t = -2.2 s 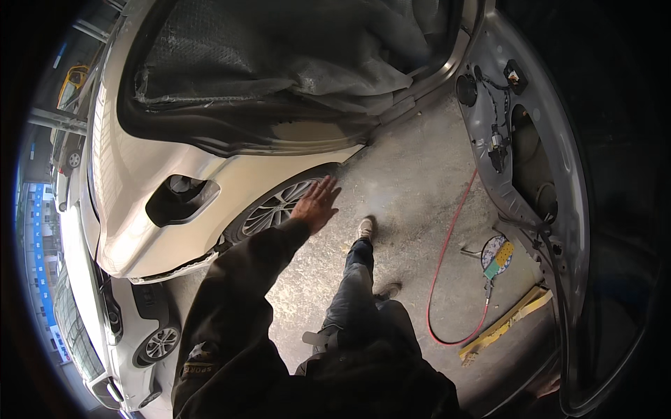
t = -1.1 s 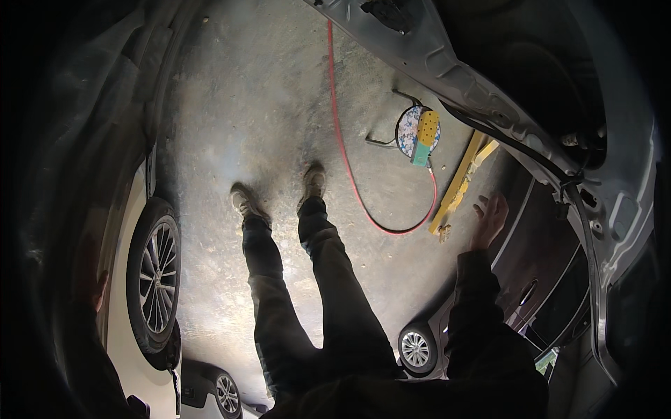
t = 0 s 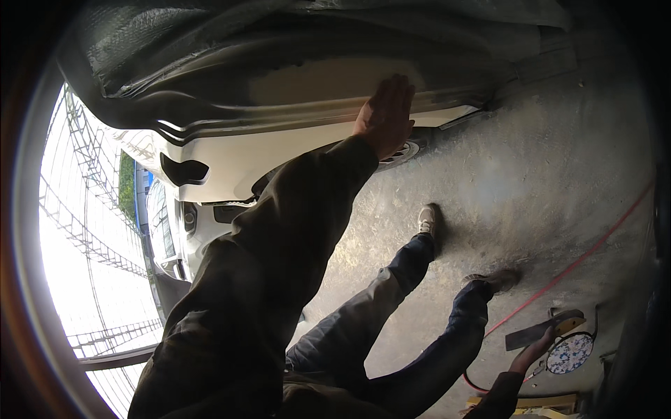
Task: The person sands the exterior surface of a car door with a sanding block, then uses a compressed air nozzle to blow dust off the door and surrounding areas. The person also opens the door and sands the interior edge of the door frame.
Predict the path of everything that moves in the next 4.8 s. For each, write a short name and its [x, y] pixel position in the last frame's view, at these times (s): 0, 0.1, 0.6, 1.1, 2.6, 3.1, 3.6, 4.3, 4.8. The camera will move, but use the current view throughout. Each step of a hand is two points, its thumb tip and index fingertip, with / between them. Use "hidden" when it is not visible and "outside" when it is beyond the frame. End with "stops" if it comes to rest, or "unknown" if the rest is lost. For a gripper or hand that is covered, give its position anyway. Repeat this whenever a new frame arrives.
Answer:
yellow sanding block with sandpaper: [553, 326] [535, 306] [329, 224] [376, 177] [344, 54] [323, 62] [339, 49] [346, 40] [329, 53]
left hand: [409, 124]/[408, 87] [377, 137]/[378, 97] [307, 216]/[345, 214] [366, 196]/[396, 194] [164, 161]/[153, 136] [170, 128]/[161, 110] [162, 132]/[155, 126] [155, 143]/[156, 126] [163, 136]/[155, 119]
right hand: [550, 331]/[552, 326] [531, 315]/[533, 305] [371, 266]/[353, 254] [394, 223]/[412, 195] [350, 103]/[366, 78] [345, 101]/[360, 76] [350, 93]/[364, 69] [351, 87]/[368, 63] [349, 91]/[364, 68]

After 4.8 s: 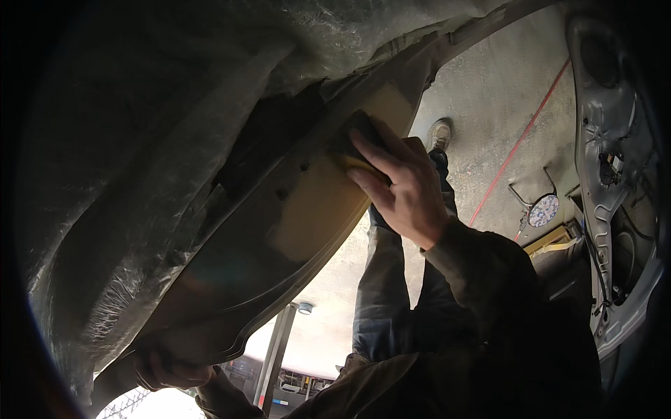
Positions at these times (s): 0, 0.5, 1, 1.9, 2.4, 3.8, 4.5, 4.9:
yellow sanding block with sandpaper: [362, 149] [356, 172] [389, 110] [399, 106] [402, 129] [385, 171] [385, 180] [333, 222]
left hand: [187, 357]/[153, 353] [175, 370]/[145, 349] [177, 366]/[146, 350] [178, 352]/[143, 349] [180, 358]/[145, 349] [181, 359]/[146, 346] [175, 365]/[148, 344] [176, 367]/[149, 345]
right hand: [361, 162]/[364, 124] [353, 191]/[350, 150] [378, 136]/[378, 102] [401, 137]/[398, 101] [399, 141]/[393, 107] [373, 195]/[379, 155] [365, 198]/[376, 156] [326, 237]/[321, 195]

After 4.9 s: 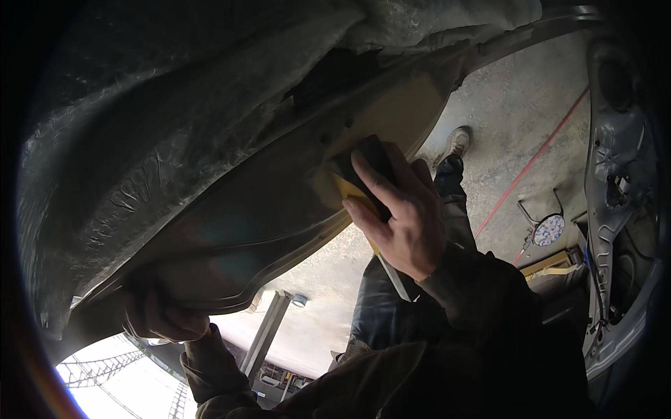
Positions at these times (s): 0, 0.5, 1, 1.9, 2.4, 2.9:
yellow sanding block with sandpaper: [366, 179] [363, 170] [363, 170] [366, 202] [350, 190] [346, 184]
right hand: [356, 195]/[359, 151] [348, 192]/[352, 142] [349, 193]/[352, 142] [352, 226]/[341, 179] stops

